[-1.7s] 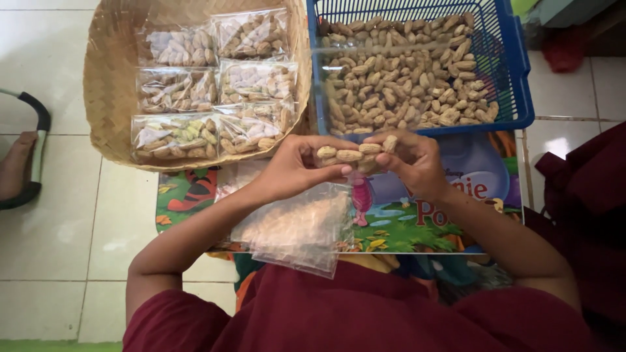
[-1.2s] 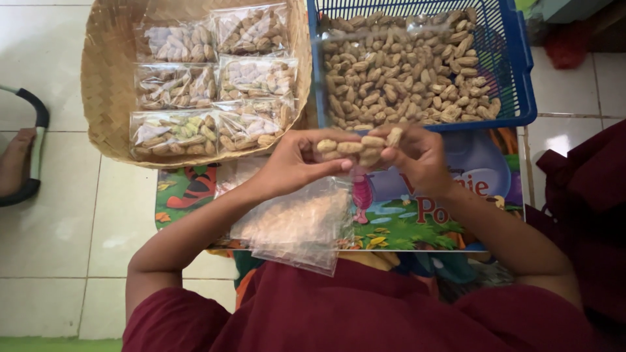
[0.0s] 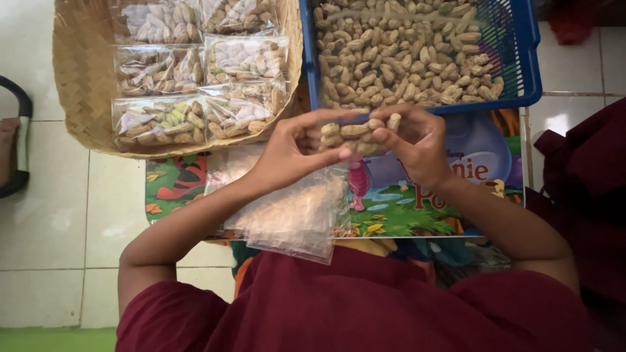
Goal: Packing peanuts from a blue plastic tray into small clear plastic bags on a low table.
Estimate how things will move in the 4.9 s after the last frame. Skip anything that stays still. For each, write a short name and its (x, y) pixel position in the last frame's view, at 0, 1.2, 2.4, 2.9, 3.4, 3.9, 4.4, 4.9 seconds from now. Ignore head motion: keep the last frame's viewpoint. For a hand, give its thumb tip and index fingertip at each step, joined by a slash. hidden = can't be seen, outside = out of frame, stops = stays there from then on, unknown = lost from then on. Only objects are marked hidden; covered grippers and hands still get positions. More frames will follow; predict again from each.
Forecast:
clear plastic bag partly filled with peanuts: (360, 122) (363, 162) stops
left hand: (355, 154)/(356, 113) (363, 190)/(380, 132) (358, 196)/(381, 140) (357, 197)/(382, 146) stops
right hand: (367, 136)/(370, 116) (434, 124)/(406, 96) (388, 61)/(384, 48) (395, 40)/(397, 26) (372, 75)/(368, 36) (373, 83)/(364, 47) stops

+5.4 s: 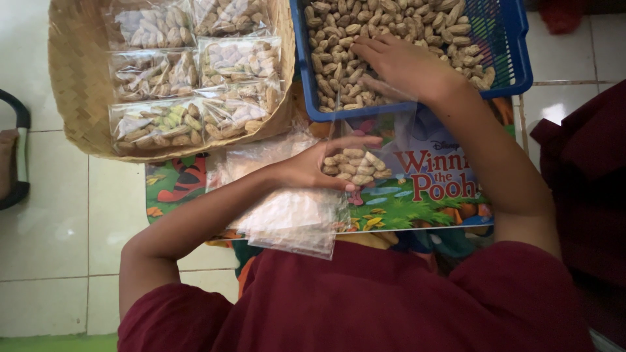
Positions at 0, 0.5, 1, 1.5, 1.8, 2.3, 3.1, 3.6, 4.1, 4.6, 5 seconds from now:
clear plastic bag partly filled with peanuts: (360, 156) (360, 156) (364, 160) (363, 160) (362, 161) (340, 110) (343, 120) (341, 122) stops
left hand: (352, 193)/(379, 145) (353, 192)/(379, 144) (354, 196)/(380, 152) (355, 174)/(376, 156) (348, 159)/(374, 156) (337, 155)/(347, 82) (338, 180)/(348, 88) (338, 175)/(348, 91) (335, 182)/(345, 87) (332, 185)/(337, 80) (329, 184)/(343, 85)
right hand: (368, 79)/(357, 43) (366, 78)/(357, 43) (364, 75)/(328, 52) (371, 77)/(364, 53) (369, 76)/(364, 56) (371, 76)/(365, 55) (372, 77)/(365, 57) (370, 77)/(365, 58) (370, 78)/(363, 57) (369, 79)/(361, 58) (381, 76)/(363, 74)

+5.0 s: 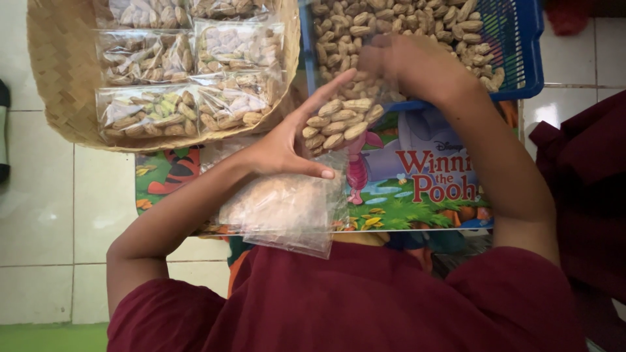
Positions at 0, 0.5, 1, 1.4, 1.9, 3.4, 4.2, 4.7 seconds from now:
clear plastic bag partly filled with peanuts: (342, 111) (358, 164) (358, 160) (358, 161) (359, 161) (349, 46) (348, 62) (346, 65)
left hand: (331, 179)/(350, 76) (337, 204)/(373, 151) (335, 198)/(370, 148) (334, 197)/(370, 148) (332, 197)/(369, 147) (343, 67)/outside (344, 82)/(371, 28) (345, 89)/(372, 24)
right hand: (386, 70)/(368, 66) (367, 79)/(357, 58) (364, 83)/(363, 62) (363, 83)/(363, 63) (364, 81)/(363, 63) (364, 78)/(356, 67) (344, 100)/(333, 64) (352, 91)/(343, 57)

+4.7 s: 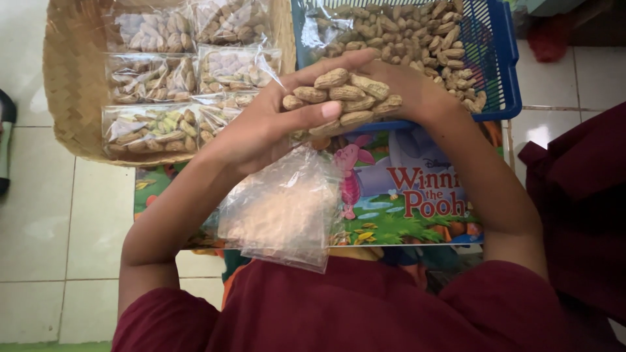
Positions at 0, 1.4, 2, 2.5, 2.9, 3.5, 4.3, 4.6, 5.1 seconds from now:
clear plastic bag partly filled with peanuts: (341, 92) (345, 95) (346, 97) (346, 97) (345, 94) (352, 174) (350, 173) stops
left hand: (340, 114)/(364, 56) (327, 87)/(368, 61) (329, 95)/(369, 63) (330, 98)/(364, 58) (325, 96)/(362, 54) (335, 212)/(382, 147) (330, 208)/(366, 153) stops
right hand: (348, 113)/(339, 81) (358, 103)/(339, 77) (351, 95)/(338, 86) (358, 103)/(342, 83) (359, 104)/(358, 88) (381, 69)/(377, 60) (377, 89)/(374, 80) (386, 88)/(381, 85) (396, 94)/(383, 83)

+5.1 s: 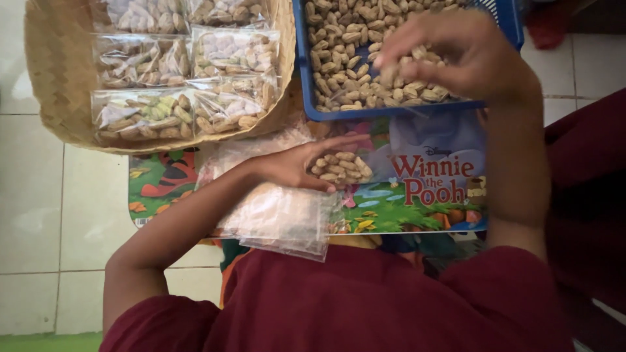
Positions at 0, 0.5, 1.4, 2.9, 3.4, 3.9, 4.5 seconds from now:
right hand: (403, 78)/(389, 66) (346, 41)/(329, 25) (352, 9)/(363, 8) (398, 63)/(387, 47) (382, 50)/(379, 41) (396, 56)/(382, 28) (387, 70)/(384, 59)

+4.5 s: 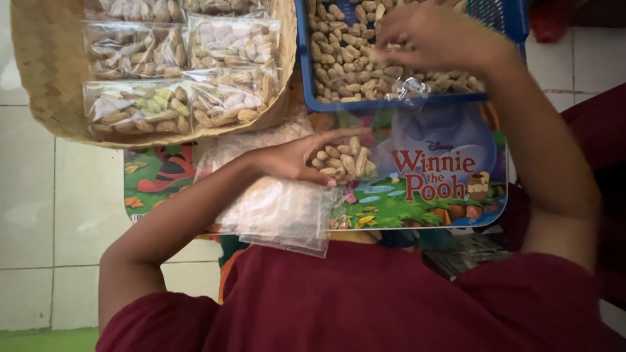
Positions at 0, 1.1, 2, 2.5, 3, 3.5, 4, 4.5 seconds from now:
clear plastic bag partly filled with peanuts: (350, 150) (349, 148) (351, 146) (350, 150) (354, 151) (345, 140) (339, 125) (344, 120)
left hand: (334, 188)/(361, 132) (333, 187)/(358, 132) (337, 185)/(364, 127) (334, 184)/(363, 127) (337, 188)/(369, 130) (337, 171)/(362, 127) (330, 149)/(350, 103) (336, 148)/(339, 112)
right hand: (388, 58)/(385, 47) (399, 44)/(384, 17) (352, 243)/(334, 231) (371, 209)/(368, 210) (435, 25)/(441, 15) (385, 66)/(379, 32) (364, 152)/(357, 101) (362, 127)/(361, 108)

